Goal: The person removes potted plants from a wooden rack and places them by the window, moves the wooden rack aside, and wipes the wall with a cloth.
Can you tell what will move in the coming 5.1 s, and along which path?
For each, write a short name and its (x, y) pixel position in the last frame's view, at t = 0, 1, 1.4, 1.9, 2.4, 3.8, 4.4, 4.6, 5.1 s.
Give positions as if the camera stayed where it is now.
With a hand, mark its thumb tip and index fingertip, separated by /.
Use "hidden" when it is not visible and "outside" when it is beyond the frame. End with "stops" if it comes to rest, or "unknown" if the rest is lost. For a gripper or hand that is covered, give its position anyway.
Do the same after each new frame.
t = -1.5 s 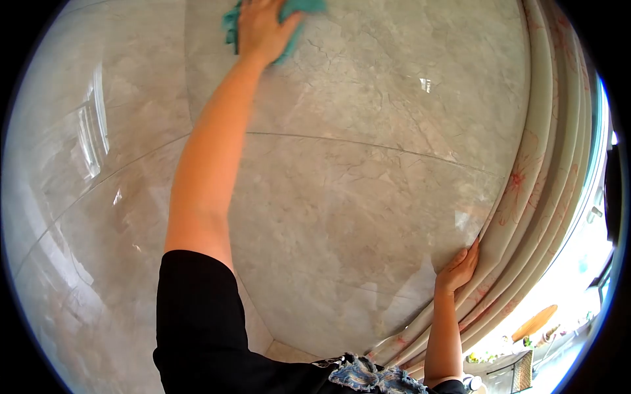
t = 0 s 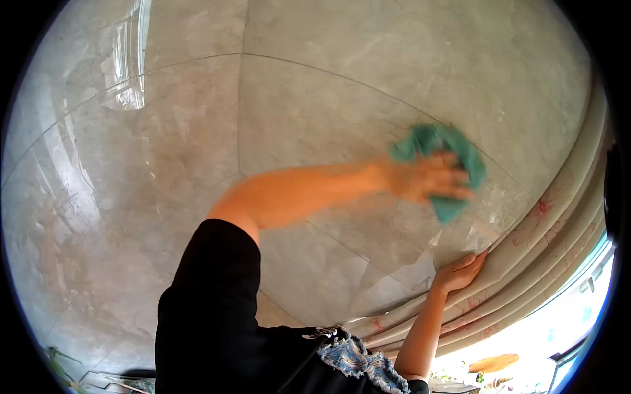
green cleaning cloth: (441, 165) (396, 38) (481, 227) (256, 73) (406, 225) (342, 237) (368, 241) (379, 247) (378, 275)
beige curtain with red flowers: (527, 251) (523, 264) (537, 253) (501, 290) (479, 298) (474, 309) (409, 282) (396, 311) (396, 311)
left hand: (427, 203)/(466, 194) (483, 66)/(486, 26) (470, 261)/(501, 247) (281, 64)/(270, 39) (422, 244)/(438, 226) (354, 248)/(345, 227) (373, 252)/(380, 237) (382, 263)/(394, 254) (376, 283)/(391, 287)
right hand: (474, 254)/(486, 247) (476, 252)/(488, 245) (468, 249)/(482, 246) (477, 258)/(488, 252) (477, 258)/(488, 251) (478, 259)/(488, 256) (378, 339)/(391, 325) (354, 377)/(363, 369) outside

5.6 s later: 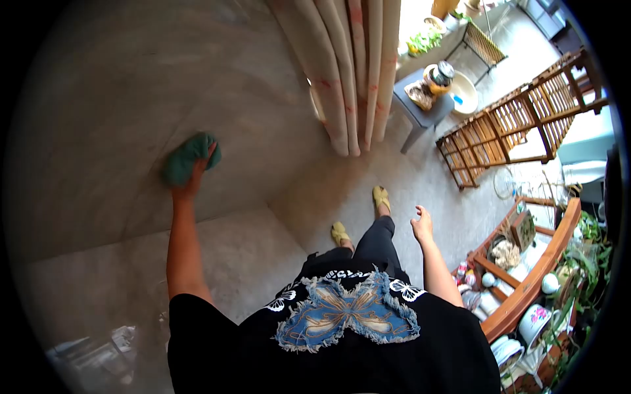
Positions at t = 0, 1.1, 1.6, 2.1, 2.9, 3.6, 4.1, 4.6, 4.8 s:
green cleaning cloth: (190, 160) (202, 40) (220, 109) (209, 209) (269, 139) (222, 199) (243, 217) (275, 200) (258, 200)
beige curtain with red flowers: (345, 64) (345, 64) (345, 64) (345, 64) (343, 89) (345, 103) (346, 115) (348, 109) (349, 106)
left hand: (188, 158)/(197, 143) (244, 24)/(220, 4) (240, 107)/(241, 86) (211, 195)/(198, 205) (289, 128)/(277, 122) (234, 185)/(221, 185) (243, 211)/(235, 220) (266, 206)/(267, 199) (254, 204)/(252, 201)
right hand: (413, 220)/(418, 205) (358, 129)/(345, 113) (291, 123)/(280, 109) (293, 130)/(290, 122) (301, 120)/(301, 107) (304, 112)/(294, 108) (306, 114)/(293, 111) (308, 115)/(300, 110) (313, 113)/(304, 108)

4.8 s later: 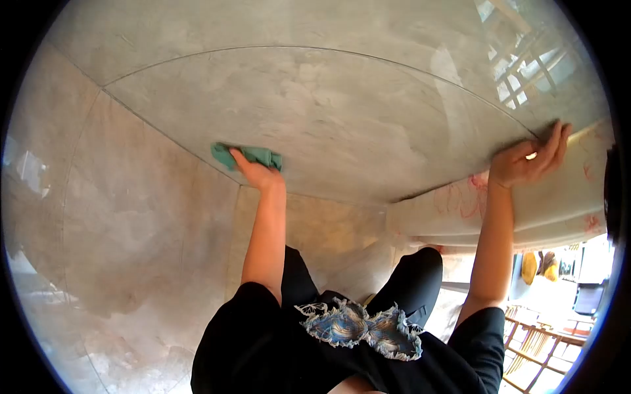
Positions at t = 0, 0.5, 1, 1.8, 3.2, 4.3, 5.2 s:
green cleaning cloth: (247, 156) (259, 93) (288, 179) (356, 170) (418, 149) (369, 34) (375, 145)
beige curtain with red flowers: (532, 202) (533, 199) (533, 205) (550, 175) (512, 194) (540, 175) (554, 165)
left hand: (237, 153)/(240, 147) (313, 101)/(283, 64) (279, 170)/(273, 172) (351, 187)/(364, 178) (411, 163)/(443, 170) (386, 94)/(416, 64) (363, 162)/(393, 155)
right hand: (543, 150)/(559, 124) (538, 149)/(553, 124) (539, 145)/(556, 120) (531, 136)/(545, 109) (508, 176)/(519, 149) (495, 135)/(501, 115) (499, 144)/(504, 125)

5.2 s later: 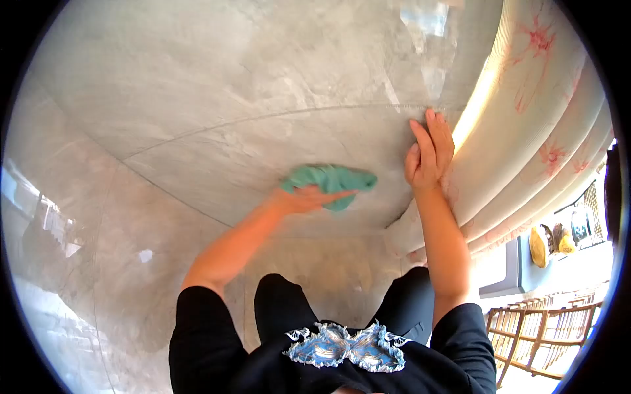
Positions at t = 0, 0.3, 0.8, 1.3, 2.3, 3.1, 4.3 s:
green cleaning cloth: (329, 183) (122, 67) outside (96, 83) (273, 236) (154, 167) hidden
beige curtain with red flowers: (527, 133) (524, 118) (532, 109) (531, 136) (496, 174) (535, 108) (534, 72)
left hand: (325, 200)/(346, 187) (169, 88)/(152, 33) (419, 50)/outside (106, 89)/(74, 62) (261, 232)/(269, 229) (175, 145)/(144, 158) unknown
right hand: (421, 141)/(413, 121) (416, 143)/(407, 123) (414, 142)/(406, 120) (410, 143)/(405, 119) (402, 146)/(401, 120) (410, 148)/(403, 123) (410, 151)/(401, 125)

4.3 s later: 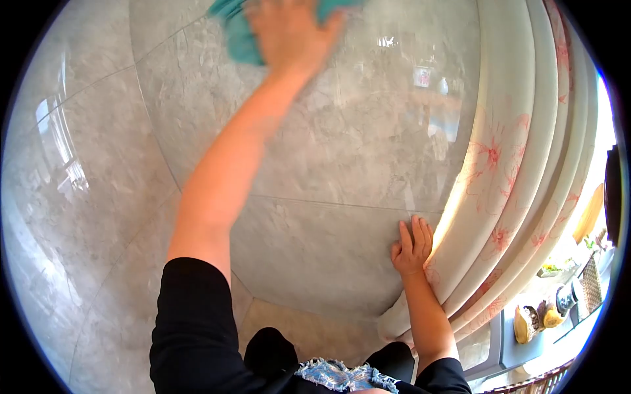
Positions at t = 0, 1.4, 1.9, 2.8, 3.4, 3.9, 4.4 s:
green cleaning cloth: (271, 22) (376, 100) (381, 271) (323, 271) (264, 77) (232, 108) (218, 131)
beige curtain with red flowers: (513, 177) (490, 243) (473, 269) stops
left hand: (337, 17)/outside (451, 124)/(472, 90) (390, 281)/(403, 275) (325, 277)/(337, 275) (289, 91)/(281, 65) (202, 110)/(224, 94) (199, 122)/(232, 112)
right hand: (407, 239)/(402, 222) (403, 260)/(400, 245) (385, 319)/(383, 311) (374, 327)/(369, 324) (375, 330)/(367, 326) (369, 239)/(360, 234) (207, 95)/(250, 68)

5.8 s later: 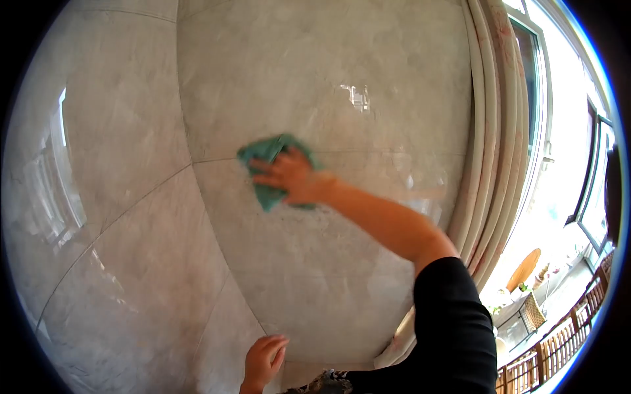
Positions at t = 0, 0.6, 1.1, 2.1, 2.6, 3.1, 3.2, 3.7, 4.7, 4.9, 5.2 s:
green cleaning cloth: (278, 169) (344, 3) outside (355, 20) (278, 245) (285, 187) (293, 99) (277, 93) (353, 45) (331, 84) (293, 156)
left hand: (281, 348)/(283, 341) (299, 319)/(299, 314) (310, 317)/(311, 314) (350, 329)/(352, 323) (314, 351)/(317, 341) (306, 355)/(307, 349) (305, 351)/(307, 344) (305, 352)/(305, 347) (291, 367)/(291, 362) (289, 375)/(289, 369) (296, 363)/(296, 358)
right hand: (284, 199)/(257, 179) (316, 8)/outside outside (298, 11)/outside (276, 265)/(264, 255) (282, 200)/(269, 191) (294, 113)/(274, 96) (288, 90)/(277, 72) (331, 42)/(340, 16) outside (294, 141)/(272, 122)

